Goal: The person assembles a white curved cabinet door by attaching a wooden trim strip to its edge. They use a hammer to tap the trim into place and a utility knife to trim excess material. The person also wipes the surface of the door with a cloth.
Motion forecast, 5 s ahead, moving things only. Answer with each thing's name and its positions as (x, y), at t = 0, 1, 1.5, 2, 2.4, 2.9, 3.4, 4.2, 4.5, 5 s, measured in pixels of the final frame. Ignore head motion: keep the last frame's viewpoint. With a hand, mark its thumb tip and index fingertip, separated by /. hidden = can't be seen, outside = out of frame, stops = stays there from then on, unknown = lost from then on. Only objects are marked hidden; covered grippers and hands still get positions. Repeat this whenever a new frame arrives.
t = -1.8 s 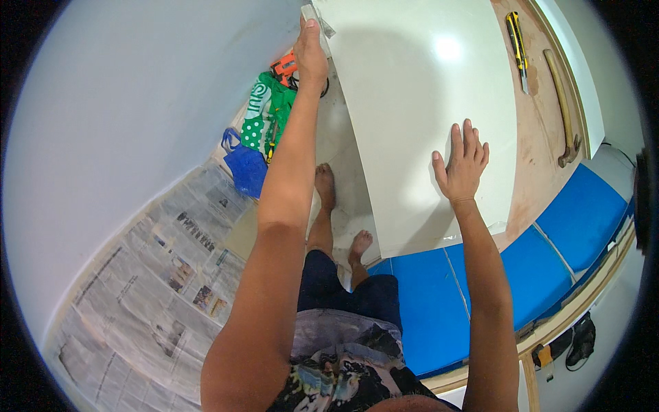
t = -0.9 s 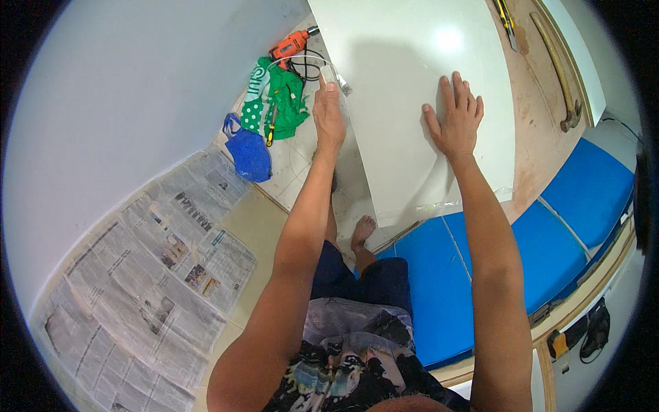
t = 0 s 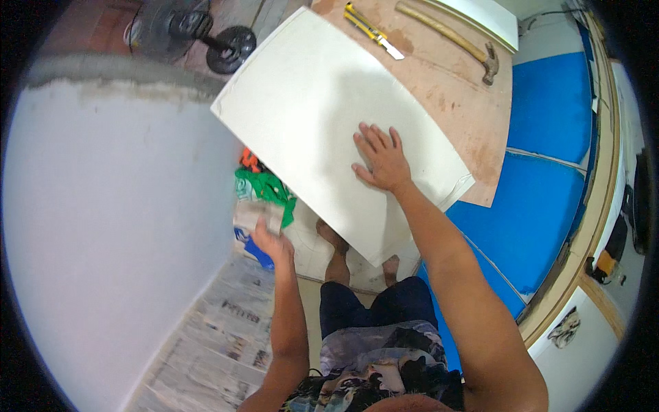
white laminated door panel: (338, 129) (331, 133) (342, 135) (373, 139) (369, 142) (370, 132) (359, 106) stops
grey sanding block: (257, 216) (424, 43) stops
metal file with black and yellow handle: (271, 220) (271, 220) (271, 220) (271, 220) (271, 220) (271, 220) (270, 215) (268, 206) (277, 200) (270, 173)
left hand: (257, 218)/(257, 206) (257, 146)/(252, 149) (257, 145)/(263, 150) (319, 205)/(324, 213) (330, 203)/(334, 202) (281, 232)/(278, 231) (273, 219)/(272, 217) (262, 208)/(263, 197) (270, 207)/(264, 188) (270, 200)/(265, 181)
right hand: (358, 165)/(359, 135) (367, 167)/(372, 144) (445, 213)/(431, 211) (506, 179)/(484, 196) (468, 163)/(487, 154) (375, 149)/(396, 120) (370, 154)/(373, 128) (269, 176)/(269, 160) (251, 169)/(262, 146) (260, 173)/(254, 121)

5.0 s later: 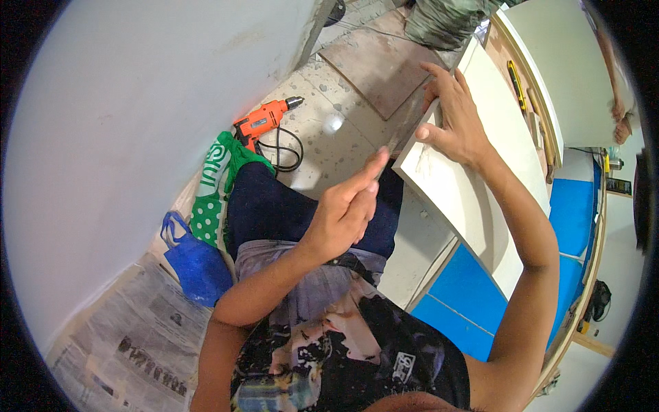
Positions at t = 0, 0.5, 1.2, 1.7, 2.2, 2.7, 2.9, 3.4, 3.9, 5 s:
white laminated door panel: (492, 144) (492, 144) (492, 144) (492, 144) (492, 144) (492, 144) (492, 144) (492, 144) (492, 144) (480, 185)
metal file with black and yellow handle: (389, 152) (403, 158) (402, 147) (401, 158) (404, 170) (402, 159) (417, 145) (307, 226) (291, 194) (291, 66)
left hand: (371, 198)/(381, 159) (382, 210)/(391, 170) (383, 201)/(391, 159) (387, 205)/(392, 164) (380, 213)/(390, 173) (380, 204)/(390, 164) (392, 195)/(405, 154) (313, 213)/(316, 187) (300, 195)/(295, 169) (349, 68)/(332, 69)
right hand: (410, 139)/(426, 66) (411, 144)/(446, 48) (413, 138)/(438, 49) unknown

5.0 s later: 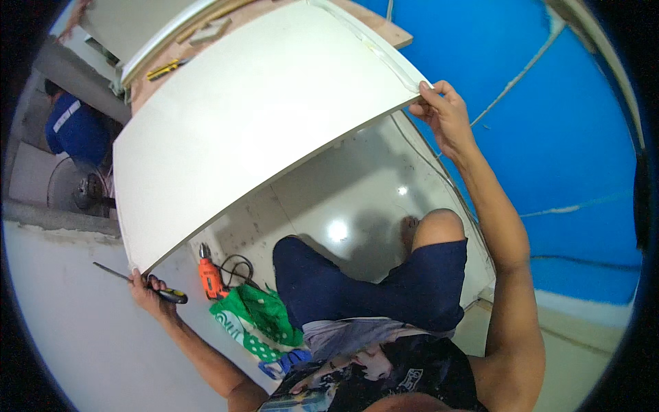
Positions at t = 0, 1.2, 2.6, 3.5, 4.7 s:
white laminated door panel: (263, 108) (247, 136) stops
metal file with black and yellow handle: (144, 284) hidden hidden hidden outside
left hand: (133, 270)/(137, 274) outside outside outside outside
right hand: (423, 81)/(425, 92) (565, 267)/(560, 276) (522, 277)/(515, 287) (522, 266)/(516, 276) (579, 167)/(569, 166)

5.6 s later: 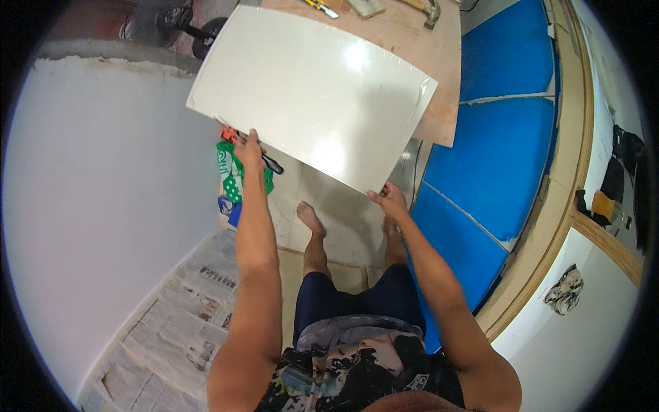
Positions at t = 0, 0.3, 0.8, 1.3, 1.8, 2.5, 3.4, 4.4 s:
white laminated door panel: (309, 93) (311, 98) (318, 125) stops
metal file with black and yellow handle: (257, 153) (245, 143) (352, 200) (360, 193) (359, 176) (354, 172) (359, 205) (360, 191)
left hand: (253, 130)/(250, 136) (249, 137)/(254, 145) (346, 218)/(345, 199) (350, 216)/(356, 195) (350, 206)/(356, 185) (348, 202)/(352, 182) (350, 220)/(358, 202) (352, 211)/(359, 192)
right hand: (370, 190)/(374, 181) (361, 189)/(369, 189) (374, 98)/(392, 78) (377, 96)/(391, 78) stops

